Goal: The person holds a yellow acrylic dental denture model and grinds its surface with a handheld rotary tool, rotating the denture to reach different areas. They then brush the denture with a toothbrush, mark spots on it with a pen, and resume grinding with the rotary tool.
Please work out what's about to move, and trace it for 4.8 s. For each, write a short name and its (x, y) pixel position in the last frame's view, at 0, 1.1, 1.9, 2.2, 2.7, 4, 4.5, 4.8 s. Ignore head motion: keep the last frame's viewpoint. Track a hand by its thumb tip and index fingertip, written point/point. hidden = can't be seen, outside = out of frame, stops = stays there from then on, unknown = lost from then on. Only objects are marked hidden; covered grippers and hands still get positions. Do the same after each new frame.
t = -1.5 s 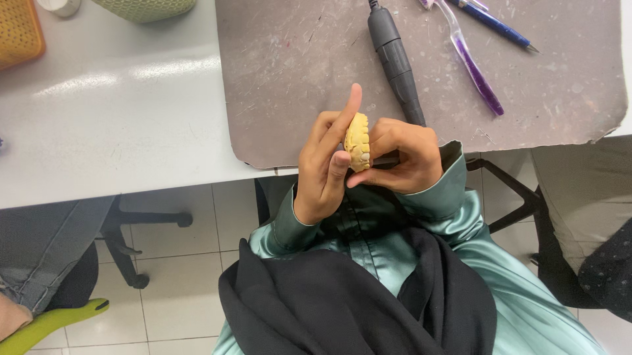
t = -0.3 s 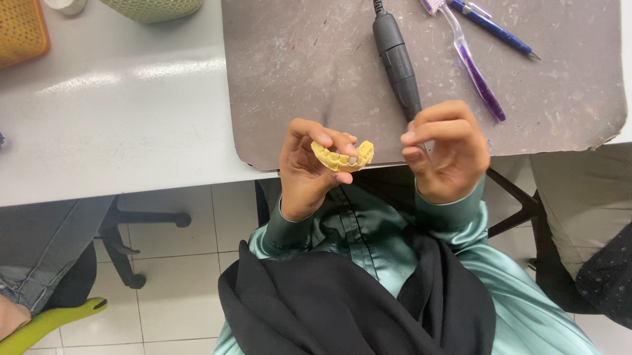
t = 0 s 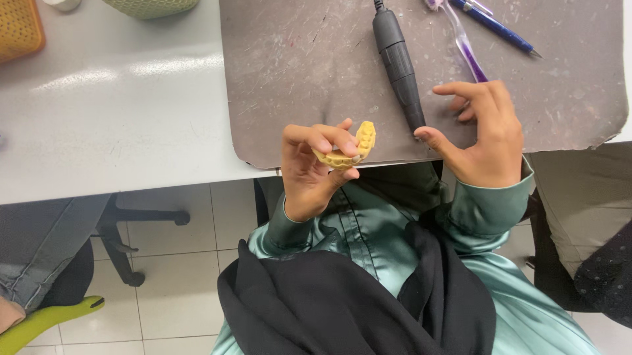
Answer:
yellow denture model: (351, 150) (324, 144) (323, 148) (337, 156) (356, 152) stops
blue mechanical pencil: (498, 28) (498, 28) (585, 56) (589, 109) (433, 188) (420, 187) stops
left hand: (358, 171)/(324, 145) (318, 158)/(316, 108) (305, 157)/(340, 111) (310, 156)/(362, 125) (333, 145)/(382, 117) stops
right hand: (412, 130)/(443, 93) (479, 88)/(497, 61) (570, 63)/(578, 55) (573, 115)/(602, 99) (395, 178)/(422, 168) (385, 177)/(410, 174) (383, 181)/(402, 179) (385, 178)/(407, 175)

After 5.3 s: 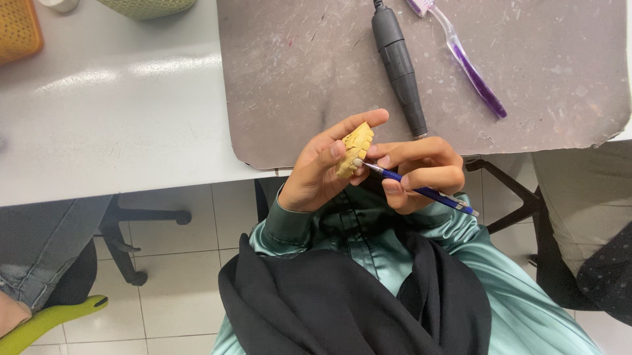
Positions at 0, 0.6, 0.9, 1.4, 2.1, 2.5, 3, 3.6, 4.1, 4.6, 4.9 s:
yellow denture model: (355, 150) (355, 149) (353, 151) (358, 173) (367, 169) (372, 167) (375, 167) (362, 166) (365, 153) (363, 152) (359, 149)
blue mechanical pencil: (421, 189) (421, 187) (428, 185) (434, 170) (429, 173) (432, 174) (436, 174) (432, 171) (428, 182) stops
left hand: (336, 144)/(379, 114) (337, 142)/(380, 114) (335, 148)/(374, 115) (366, 187)/(347, 154) (381, 191)/(355, 177) (382, 192)/(360, 183) (386, 192)/(359, 178) (367, 186)/(355, 145) (359, 167)/(364, 112) (354, 167)/(369, 109) (360, 168)/(350, 110)
right hand: (385, 180)/(405, 176) (383, 175)/(403, 175) (399, 179)/(418, 164) (374, 183)/(409, 159) (375, 177)/(401, 163) (380, 176)/(404, 165) (382, 178)/(412, 170) (372, 182)/(409, 167) (363, 178)/(404, 176) (357, 179)/(399, 183) (365, 175)/(403, 173)

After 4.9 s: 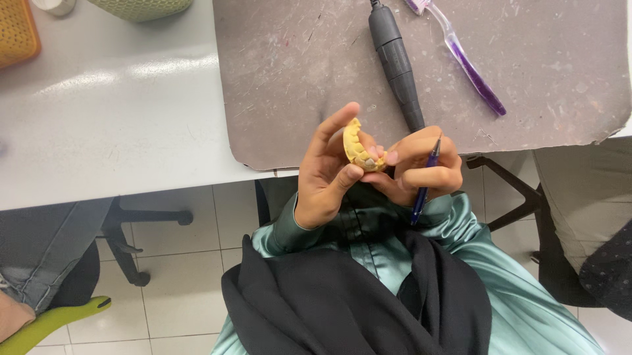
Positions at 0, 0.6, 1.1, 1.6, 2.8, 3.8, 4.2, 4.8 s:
yellow denture model: (358, 150) (350, 144) (345, 139) (339, 132) (332, 119) (235, 103) (239, 104) (241, 107)
blue mechanical pencil: (427, 182) (426, 175) (412, 179) (399, 184) (387, 177) (391, 168) (388, 158) (341, 81)
left hand: (360, 170)/(349, 110) (351, 160)/(328, 112) (345, 155)/(324, 109) (337, 148)/(320, 104) (331, 139)/(310, 93) (219, 118)/(212, 65) (219, 119)/(222, 65) (215, 119)/(228, 65)
right hand: (365, 177)/(404, 175) (376, 173)/(397, 159) (366, 184)/(385, 164) (346, 186)/(370, 168) (332, 184)/(357, 161) (367, 150)/(374, 120) (354, 137)/(368, 121) (293, 98)/(307, 78)

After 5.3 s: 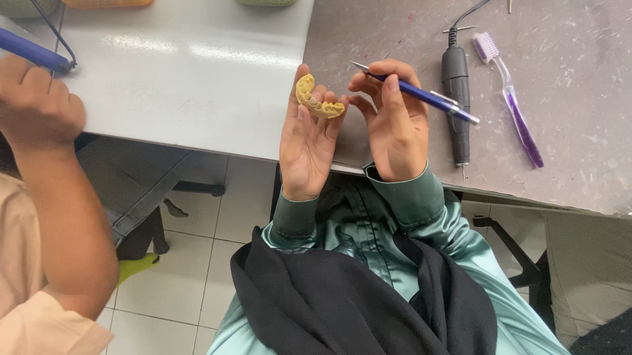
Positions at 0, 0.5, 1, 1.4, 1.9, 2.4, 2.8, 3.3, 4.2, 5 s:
blue mechanical pencil: (416, 93) (389, 108) (390, 114) (392, 113) (390, 115) (393, 117) (392, 126) (374, 124) (343, 129) (399, 47)
left hand: (299, 108)/(303, 70) (297, 111)/(300, 70) (297, 110)/(302, 70) (297, 110)/(301, 70) (295, 113)/(299, 71) (299, 115)/(299, 78) (301, 118)/(301, 81) (300, 115)/(298, 76) (294, 107)/(289, 72) (290, 109)/(281, 76)
right hand: (393, 85)/(376, 71) (336, 116)/(350, 89) (334, 120)/(350, 96) (333, 122)/(351, 96) (333, 122)/(352, 103) (336, 120)/(353, 102) (339, 121)/(351, 101) (330, 120)/(341, 101) (318, 110)/(326, 90) (385, 97)/(395, 104)

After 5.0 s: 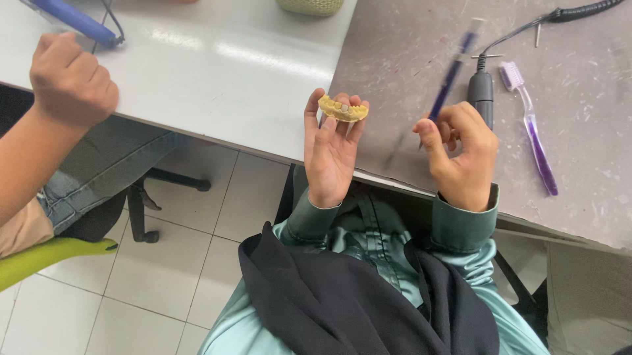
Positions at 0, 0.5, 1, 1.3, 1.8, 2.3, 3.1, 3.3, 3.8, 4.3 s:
yellow denture model: (343, 109) (344, 112) (358, 119) (367, 122) (386, 137) (407, 149) (385, 155) (387, 155) (368, 147) (369, 147)
blue mechanical pencil: (450, 79) (392, 113) (412, 118) stops
dark gray rotary tool: (481, 100) (481, 100) (481, 100) (507, 124) (561, 178) (543, 186) (575, 128) (527, 106) (483, 114) (502, 114)
purple toothbrush: (530, 126) (530, 126) (530, 126) (530, 126) (530, 126) (530, 126) (530, 126) (530, 126) (530, 126) (563, 145)
left hand: (330, 120)/(322, 90) (330, 120)/(326, 88) (348, 127)/(343, 93) (359, 130)/(352, 91) (384, 148)/(382, 104) (405, 163)/(408, 117) (385, 168)/(365, 145) (385, 171)/(368, 147) (369, 160)/(347, 139) (374, 163)/(352, 142)
right hand: (419, 119)/(427, 127) (386, 143)/(416, 156) (455, 153)/(502, 135) (486, 141)/(503, 128) (483, 190)/(482, 184) (465, 165)/(467, 157) (528, 137)/(482, 167) (486, 133)/(496, 160) (458, 139)/(486, 169) (570, 184)/(583, 180)

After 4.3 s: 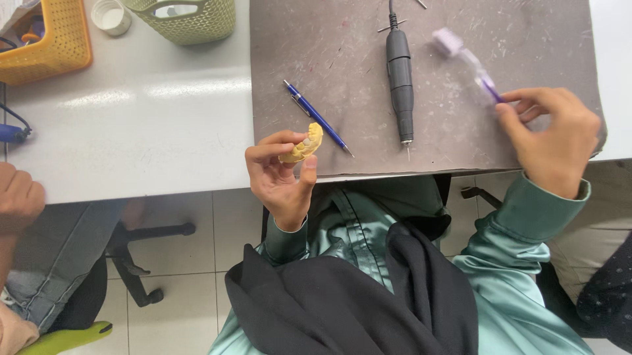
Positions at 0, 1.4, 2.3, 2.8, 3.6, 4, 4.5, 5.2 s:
yellow denture model: (304, 145) (305, 146) (334, 154) stops
blue mechanical pencil: (318, 118) (330, 89) (426, 142) stops
left hand: (314, 158)/(285, 146) (311, 157)/(284, 143) (339, 166)/(319, 147) stops
right hand: (503, 114)/(513, 106) (360, 122)/(353, 99) (392, 150)/(412, 135) stops

